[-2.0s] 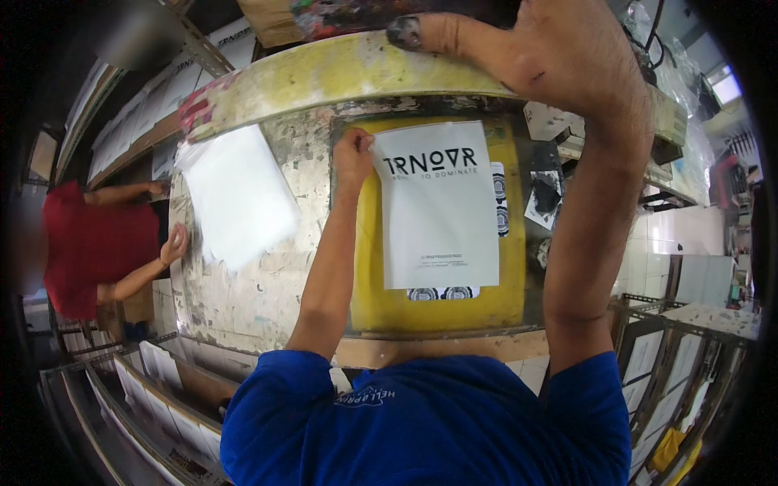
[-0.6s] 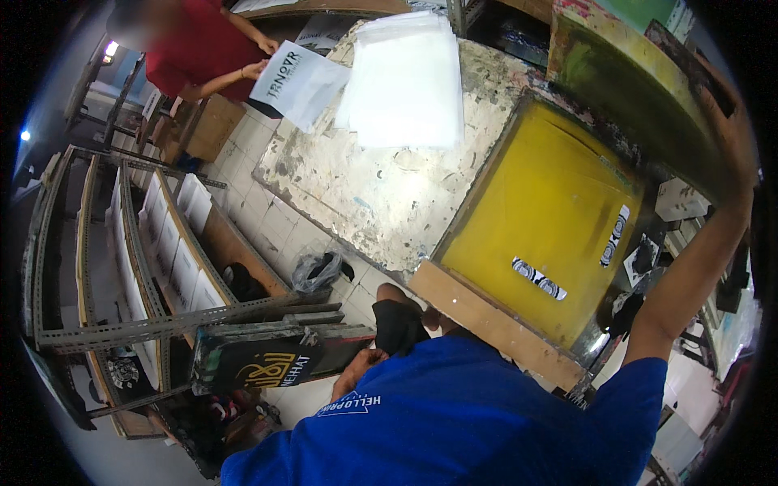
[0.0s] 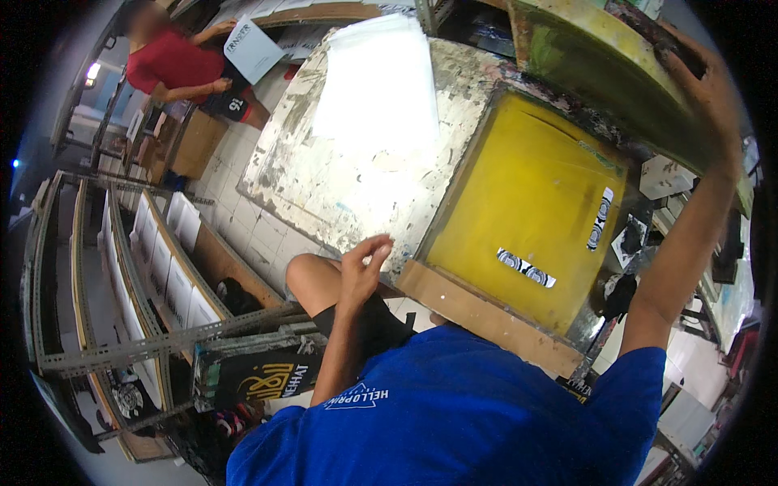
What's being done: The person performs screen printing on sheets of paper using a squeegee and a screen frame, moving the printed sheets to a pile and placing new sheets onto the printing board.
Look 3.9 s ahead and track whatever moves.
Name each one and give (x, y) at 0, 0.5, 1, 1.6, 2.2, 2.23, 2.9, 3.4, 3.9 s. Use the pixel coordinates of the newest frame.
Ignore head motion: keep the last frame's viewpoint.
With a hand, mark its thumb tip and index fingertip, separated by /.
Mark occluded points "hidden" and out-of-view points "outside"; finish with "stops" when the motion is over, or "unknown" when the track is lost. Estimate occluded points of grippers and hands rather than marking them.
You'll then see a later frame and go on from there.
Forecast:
wooden screen printing frame: (620, 85) (616, 72) (614, 63) (626, 74) (625, 82) (624, 85) (580, 166) (552, 185) (547, 186)
ink-stained squeegee: (654, 36) (663, 44) (660, 39) hidden hidden hidden (582, 200) (539, 252) (573, 153)
white sheet: (383, 87) (383, 90) (462, 135) (552, 193) (551, 201) (551, 201) (543, 237) stops
left hand: (388, 247)/(388, 237) (434, 133)/(431, 124) (489, 180)/(488, 166) (538, 244)/(556, 219) (536, 256)/(555, 231) (536, 256)/(555, 232) (503, 215)/(462, 150) (464, 261)/(452, 218) (463, 268)/(449, 225)
right hand: (666, 55)/(661, 31) (675, 64)/(672, 38) (669, 64)/(662, 34) (654, 43)/(658, 28) (650, 49)/(656, 35) (650, 50)/(656, 35) (596, 221)/(601, 179) (532, 260)/(533, 222) (570, 158)/(568, 125)

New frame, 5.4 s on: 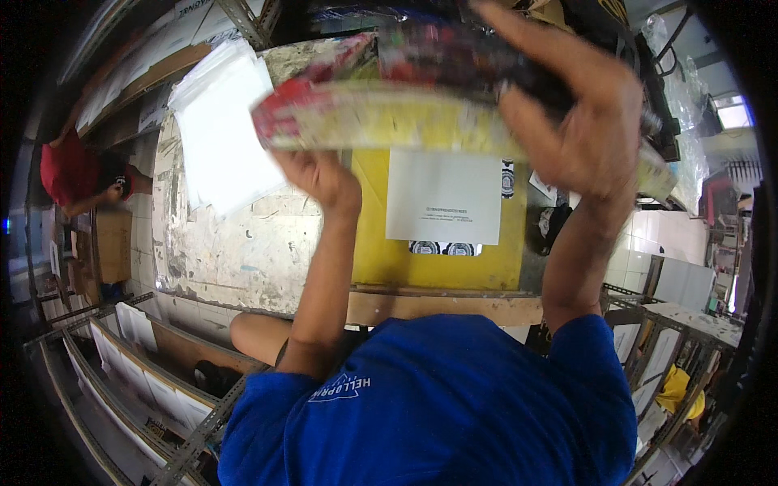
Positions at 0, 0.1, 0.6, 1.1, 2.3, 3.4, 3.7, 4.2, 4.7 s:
wooden screen printing frame: (456, 103) (446, 62) (439, 5) (449, 3) (448, 17) (467, 11) (468, 13) (468, 15) (463, 18)
ink-stained squeegee: (474, 58) (462, 15) outside outside outside hidden hidden hidden hidden
white sheet: (445, 182) (445, 182) (444, 158) (369, 143) (129, 200) stops
white sheet: (231, 136) (231, 136) (231, 136) (231, 136) (227, 131) (440, 157) (443, 164) stops
left hand: (327, 129)/(295, 111) (355, 92)/(339, 82) (397, 95)/(389, 90) (274, 130)/(276, 130) (295, 171)/(292, 168) (465, 208)/(469, 179) (467, 220)/(472, 191) stops
right hand: (527, 87)/(499, 15) (528, 11)/outside outside outside outside outside outside outside outside

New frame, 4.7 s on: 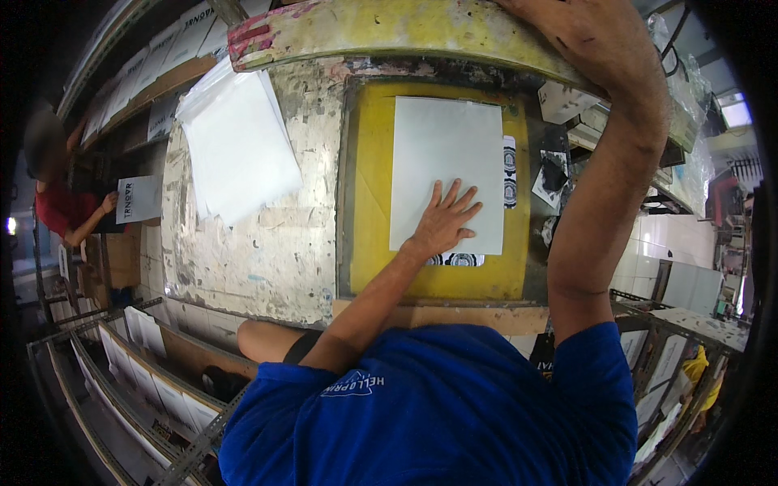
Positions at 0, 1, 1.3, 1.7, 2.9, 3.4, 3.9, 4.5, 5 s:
wooden screen printing frame: (456, 33) (440, 165) (441, 158) (437, 163) (454, 152) (441, 45) (455, 14) (432, 15) (435, 21)
ink-stained squeegee: hidden (454, 234) (452, 223) (454, 114) (477, 213) hidden hidden outside outside
white sheet: (447, 175) hidden hidden hidden hidden (446, 166) (454, 162) (287, 194) (232, 239)
left hand: (472, 235)/(479, 205) (384, 277)/(348, 242) (379, 275)/(354, 248) (381, 280)/(353, 253) (356, 244)/(309, 221) (377, 100)/(363, 88) (402, 104)/(398, 102) (211, 219)/(211, 219) (174, 235)/(162, 244)
right hand: outside (448, 240)/(437, 209) (452, 235)/(433, 199) (454, 122)/(436, 88) (475, 224)/(443, 173) outside outside outside outside

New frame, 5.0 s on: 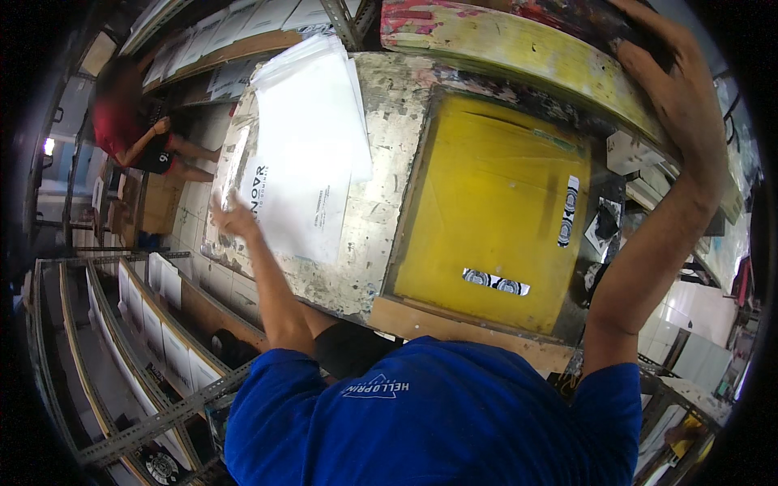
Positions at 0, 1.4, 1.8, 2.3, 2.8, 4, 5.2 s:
wooden screen printing frame: (559, 67) (562, 77) (578, 82) (587, 91) (576, 119) (518, 190) (505, 189)
ink-stained squeegee: (602, 22) (574, 32) (560, 32) hidden hidden (522, 257) (536, 99)
white sheet: (314, 112) (454, 178) (526, 188) (526, 203) (521, 208) hidden hidden
left hand: (231, 191)/(216, 197) (452, 210)/(447, 180) (512, 230)/(523, 196) (514, 249)/(526, 214) (509, 249)/(524, 212) (435, 281)/(408, 235) (431, 286)/(409, 251)
right hand: (619, 48)/outside (622, 49)/(595, 6) (611, 42)/(596, 6) (625, 58)/(597, 25) (618, 85)/(595, 32) (513, 260)/(512, 224) (531, 100)/(521, 73)

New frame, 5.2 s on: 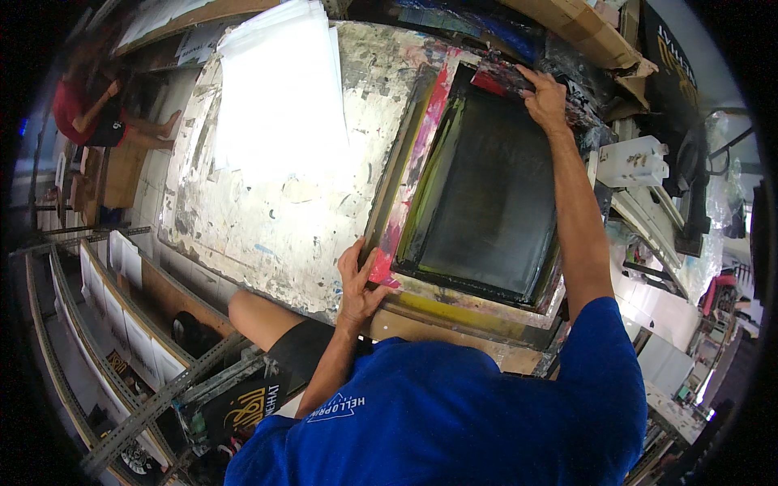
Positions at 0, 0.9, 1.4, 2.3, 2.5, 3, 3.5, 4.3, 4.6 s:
wooden screen printing frame: (486, 188) (531, 202) (645, 172) (611, 111) (595, 100) (597, 103) (609, 110) (641, 146) (652, 163)
ink-stained squeegee: (529, 94) (533, 291) (673, 121) (668, 87) (660, 80) (662, 88) (662, 85) (676, 109) (679, 121)
white sheet: hidden hidden (595, 267) (346, 185) (277, 186) (241, 197) stops
white sheet: (282, 97) (282, 97) (282, 97) (282, 97) (282, 97) (282, 97) (277, 88) (493, 182) (502, 203)
left hand: (399, 288)/(377, 249) (405, 266)/(358, 221) (460, 112)/(453, 97) (239, 171)/(240, 172) (191, 203)/(192, 205) (321, 138)/(304, 119) (327, 121)/(326, 118) (488, 232)/(503, 202) (490, 255)/(508, 226)
right hand: (523, 93)/(517, 64) (515, 312)/(523, 261) (680, 166)/(699, 87) (663, 120)/(673, 54) (671, 134)/(675, 67) (676, 141)/(676, 72) (673, 140)/(675, 69) (687, 151)/(688, 81) (686, 166)/(695, 92)

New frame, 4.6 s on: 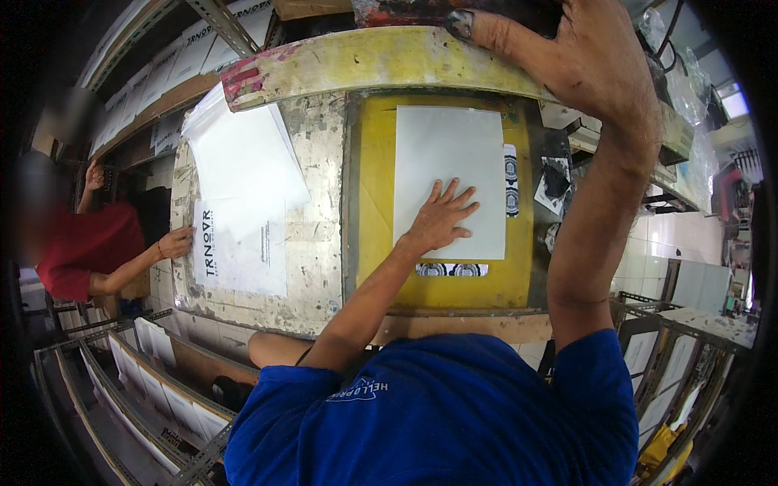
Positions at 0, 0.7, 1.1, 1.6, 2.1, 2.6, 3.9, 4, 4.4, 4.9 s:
wooden screen printing frame: (450, 63) (446, 91) (443, 175) (444, 171) (438, 175) (437, 176) (438, 77) (445, 67) (453, 60) (450, 118)
ink-stained squeegee: (450, 12) (467, 187) (467, 237) (456, 235) (454, 114) (445, 78) (420, 26) (423, 17) (427, 8) (435, 66)
white sheet: (450, 182) (449, 188) (449, 188) (449, 188) (449, 188) (449, 188) (449, 188) (449, 188) (453, 184) (440, 199)
left hand: (468, 236)/(476, 204) (468, 226)/(458, 180) (382, 283)/(338, 244) (385, 286)/(359, 260) (385, 291)/(358, 266) (386, 292)/(359, 267) (381, 116)/(369, 105) (393, 114)/(378, 100) (405, 119)/(394, 113) (317, 168)/(308, 140)
right hand: (476, 39)/outside (482, 49)/(472, 6) (470, 246)/(452, 212) (452, 244)/(435, 210) (449, 123)/(433, 90) (441, 83)/(427, 62) (486, 27)/outside (490, 16)/outside (488, 13)/outside (478, 80)/(438, 4)

